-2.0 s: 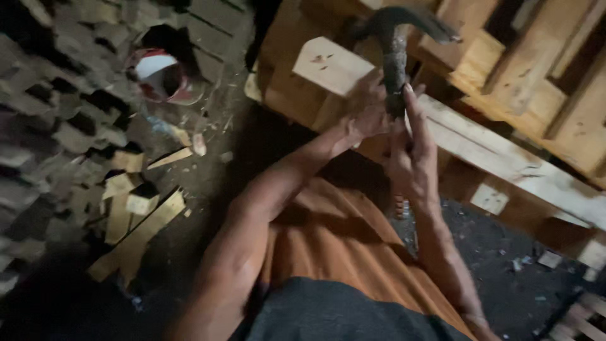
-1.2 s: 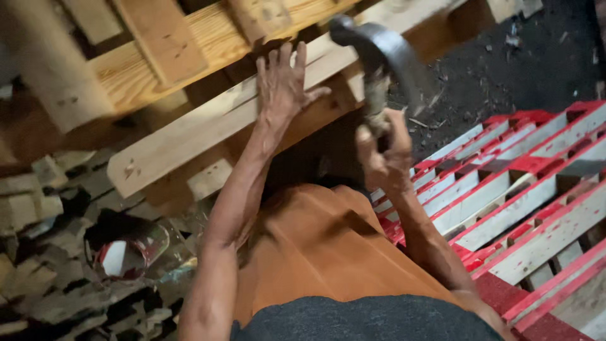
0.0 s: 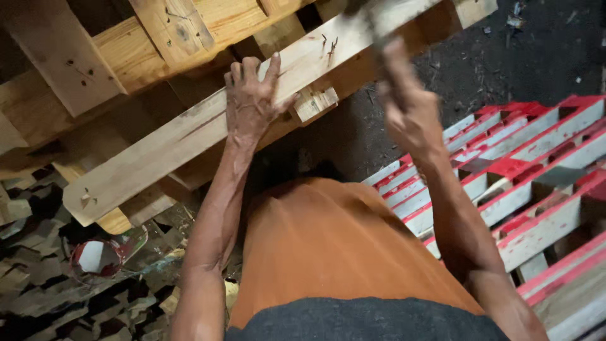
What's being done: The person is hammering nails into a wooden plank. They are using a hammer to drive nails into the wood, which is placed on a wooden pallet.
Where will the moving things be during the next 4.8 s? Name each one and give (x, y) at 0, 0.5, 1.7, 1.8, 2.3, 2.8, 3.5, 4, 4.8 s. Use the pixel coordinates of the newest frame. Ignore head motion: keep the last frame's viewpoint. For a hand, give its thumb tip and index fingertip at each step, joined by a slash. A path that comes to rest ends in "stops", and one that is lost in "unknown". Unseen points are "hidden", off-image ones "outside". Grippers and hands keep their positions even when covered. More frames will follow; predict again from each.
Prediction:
metal claw hammer: (383, 52) (370, 65) (396, 71) (418, 70) (429, 48) (385, 54) (378, 32) (378, 25) (389, 14)
long pale wooden plank: (317, 53) (313, 47) (309, 52) (311, 41) (312, 51) (318, 47) (315, 55) stops
left hand: (293, 97)/(272, 51) (293, 100)/(271, 57) (294, 94)/(271, 51) (293, 93)/(270, 51) (297, 98)/(272, 54) (328, 59)/(301, 25) (326, 58)/(308, 26) (328, 59)/(310, 28) (336, 61)/(310, 25)
right hand: (405, 74)/(426, 32) (379, 90)/(394, 44) (388, 99)/(413, 63) (397, 92)/(426, 53) (420, 71)/(454, 28) (393, 67)/(385, 65) (375, 20)/(373, 42) (377, 13)/(378, 35) (376, 7)/(383, 32)

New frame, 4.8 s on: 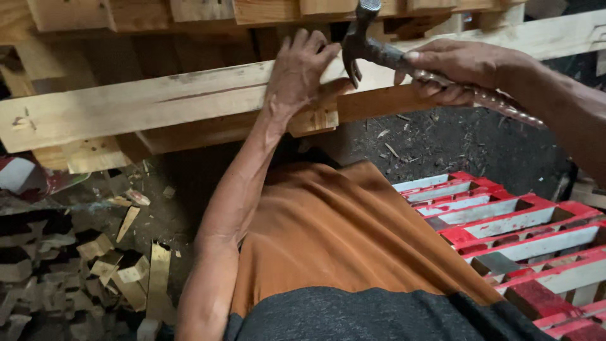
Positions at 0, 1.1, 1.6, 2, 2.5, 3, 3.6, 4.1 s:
metal claw hammer: (417, 68) (388, 137) (379, 127) (375, 129) (371, 128) (401, 125) (361, 154) (344, 161)
long pale wooden plank: (331, 74) (339, 71) (339, 64) (335, 63) (339, 70) (334, 66) (333, 83) (334, 75)
left hand: (350, 88)/(338, 43) (330, 105)/(323, 39) (328, 105)/(324, 43) (327, 104)/(324, 43) (327, 106)/(324, 46) (322, 101)/(309, 37) (310, 81)/(317, 64) (309, 84)/(315, 60)
right hand: (407, 56)/(404, 81) (383, 156)/(399, 126) (376, 155)/(410, 127) (373, 156)/(401, 135) (361, 154)/(382, 138) (404, 139)/(396, 123) (380, 137)/(368, 139) (367, 145)/(344, 138)

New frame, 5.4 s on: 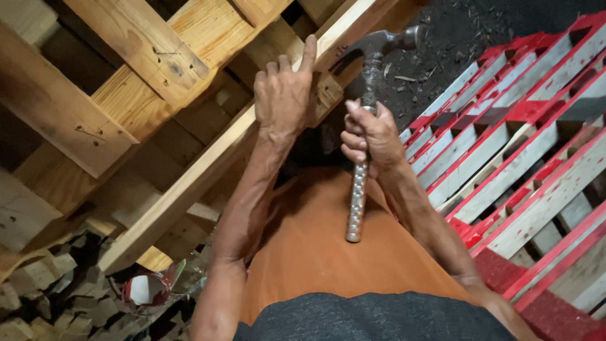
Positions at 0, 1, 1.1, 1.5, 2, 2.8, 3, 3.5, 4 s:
metal claw hammer: (366, 112) (432, 57) (462, 56) (420, 34) (424, 47) (464, 42) outside outside outside
long pale wooden plank: (327, 47) (314, 35) (320, 40) (320, 37) (313, 41) (336, 30) (335, 27) (343, 6) (327, 61)
left hand: (294, 72)/(306, 36) (308, 91)/(280, 40) (310, 90)/(284, 40) (311, 90)/(284, 43) (309, 90)/(281, 41) (351, 54)/(334, 3) outside outside (415, 4)/outside
right hand: (355, 101)/(361, 110) (425, 80)/(462, 36) (453, 84)/(491, 47) (406, 65)/(425, 27) (417, 73)/(438, 39) (452, 62)/(481, 26) (519, 5)/outside outside outside

